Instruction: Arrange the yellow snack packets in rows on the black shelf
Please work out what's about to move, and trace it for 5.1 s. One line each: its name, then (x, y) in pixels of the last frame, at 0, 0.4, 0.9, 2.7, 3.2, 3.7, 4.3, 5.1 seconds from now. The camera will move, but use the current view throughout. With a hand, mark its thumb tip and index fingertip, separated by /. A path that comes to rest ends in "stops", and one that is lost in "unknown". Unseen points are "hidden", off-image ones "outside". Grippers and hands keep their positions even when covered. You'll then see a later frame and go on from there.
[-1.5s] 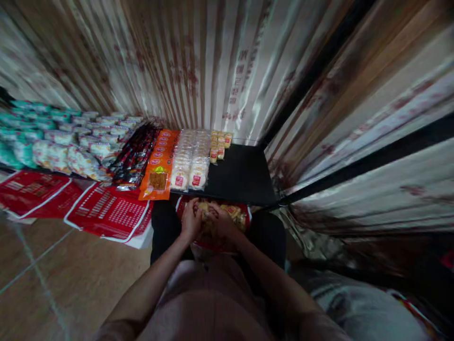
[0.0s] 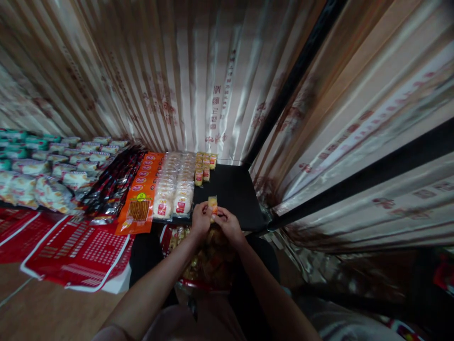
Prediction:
yellow snack packet: (213, 205) (214, 190) (208, 179) stops
yellow snack packet: hidden hidden hidden hidden hidden (180, 240) (190, 223) (220, 181)
left hand: (210, 208)/(211, 204) (214, 197)/(210, 188) (210, 189)/(206, 180) (178, 235)/(181, 236) unknown
right hand: (213, 215)/(213, 209) (215, 194)/(215, 192) (210, 180)/(210, 181) (183, 234)/(178, 232) (183, 232)/(178, 230) (186, 241)/(177, 236) (193, 230)/(192, 226) (219, 188)/(223, 183)

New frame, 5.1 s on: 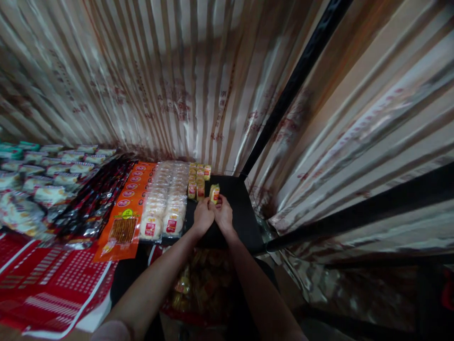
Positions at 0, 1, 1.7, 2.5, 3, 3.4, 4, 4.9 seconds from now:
yellow snack packet: (214, 194) (207, 179) stops
left hand: (210, 203)/(212, 198) (205, 205)/(207, 193) (207, 207)/(208, 194) (208, 219)/(209, 204) (190, 267)/(194, 261) (170, 258)/(174, 255) (174, 261)/(178, 256) (166, 274)/(167, 269)
right hand: (213, 202)/(217, 196) (211, 187)/(209, 180) (211, 188)/(209, 178) (213, 196)/(211, 187) (194, 254)/(186, 249) (175, 266)/(169, 267) (185, 268)/(180, 264) (179, 267)/(175, 259)

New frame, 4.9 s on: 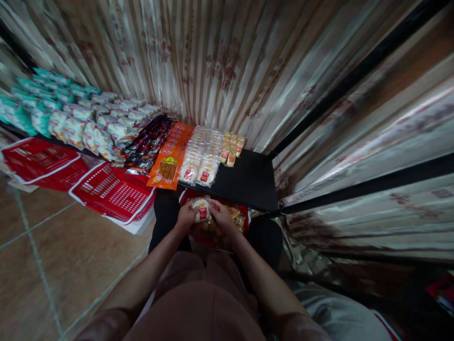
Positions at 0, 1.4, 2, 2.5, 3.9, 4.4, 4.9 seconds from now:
white rice cracker packet: (201, 209) (207, 179) stops
left hand: (200, 207)/(200, 205) (199, 189)/(198, 178) (202, 184)/(193, 171) (203, 181)/(193, 169) (203, 179)/(197, 168) (205, 213)/(209, 209) (208, 213)/(206, 208)
right hand: (209, 206)/(206, 201) (212, 182)/(212, 181) (209, 183)/(216, 173) (208, 182)/(214, 174) (221, 169)/(225, 165) (219, 213)/(215, 210) unknown

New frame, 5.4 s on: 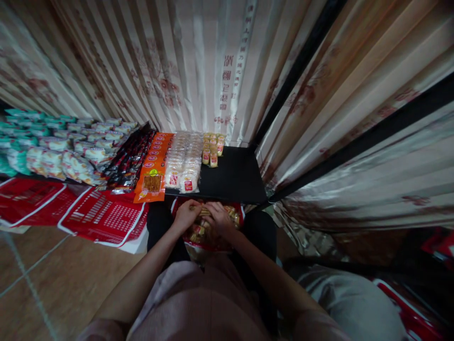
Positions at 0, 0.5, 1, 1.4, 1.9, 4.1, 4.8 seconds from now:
yellow snack packet: (204, 211) (213, 192) (226, 167) (223, 159) stops
left hand: (199, 206)/(199, 207) (212, 186)/(212, 184) unknown
right hand: (204, 217)/(201, 207) (216, 195)/(215, 186) (227, 170)/(227, 167) (226, 157)/(226, 156) (224, 156)/(224, 156) (205, 213)/(200, 204) (213, 190)/(214, 185)

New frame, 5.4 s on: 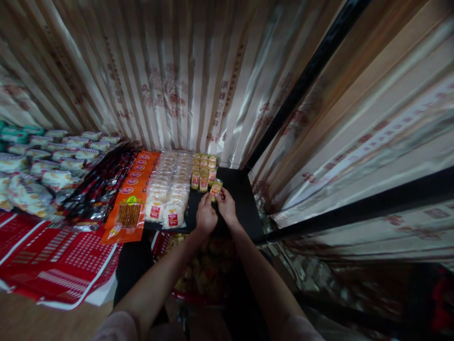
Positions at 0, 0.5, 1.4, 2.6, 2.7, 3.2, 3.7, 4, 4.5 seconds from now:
yellow snack packet: hidden hidden hidden hidden hidden (196, 253) (199, 227) (204, 219) (206, 199)
left hand: (209, 209)/(212, 194) (207, 203)/(210, 190) (204, 217)/(211, 210) (180, 275)/(183, 272) (180, 274)/(183, 270) (193, 268)/(190, 258) (194, 232)/(199, 234) (197, 221)/(207, 225) (203, 219)/(202, 209)
right hand: (216, 194)/(217, 188) (215, 188)/(218, 179) (215, 205)/(216, 194) (186, 276)/(179, 276) (186, 273)/(181, 274) (200, 246)/(201, 244) (207, 223)/(209, 221) (213, 215)/(208, 218) (208, 201)/(208, 195)

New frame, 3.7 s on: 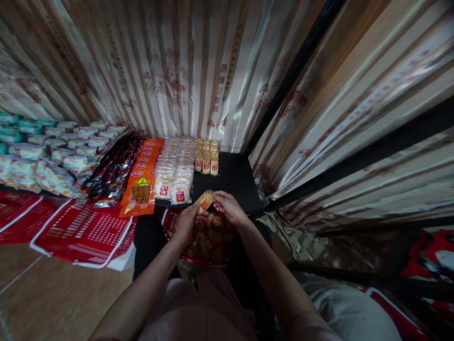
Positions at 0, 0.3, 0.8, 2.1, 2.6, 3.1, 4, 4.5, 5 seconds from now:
yellow snack packet: (204, 202) (208, 195) (210, 179) (207, 166) (206, 167) (206, 167) (206, 167) (206, 167) hidden
yellow snack packet: hidden hidden hidden hidden hidden hidden (209, 207) (212, 178) (206, 171)
left hand: (200, 203)/(205, 206) (203, 195)/(211, 199) (208, 193)/(207, 187) (204, 180)/(202, 174) (200, 222)/(205, 218) (209, 244)/(207, 239) (206, 216)/(204, 213) (210, 192)/(210, 182) (208, 186)/(208, 176)
right hand: (211, 197)/(213, 195) (216, 189)/(212, 193) (211, 179)/(212, 175) (205, 178)/(201, 170) (206, 220)/(199, 215) (216, 239)/(210, 231) (209, 214)/(210, 204) (213, 181)/(215, 176) (210, 174)/(212, 166)

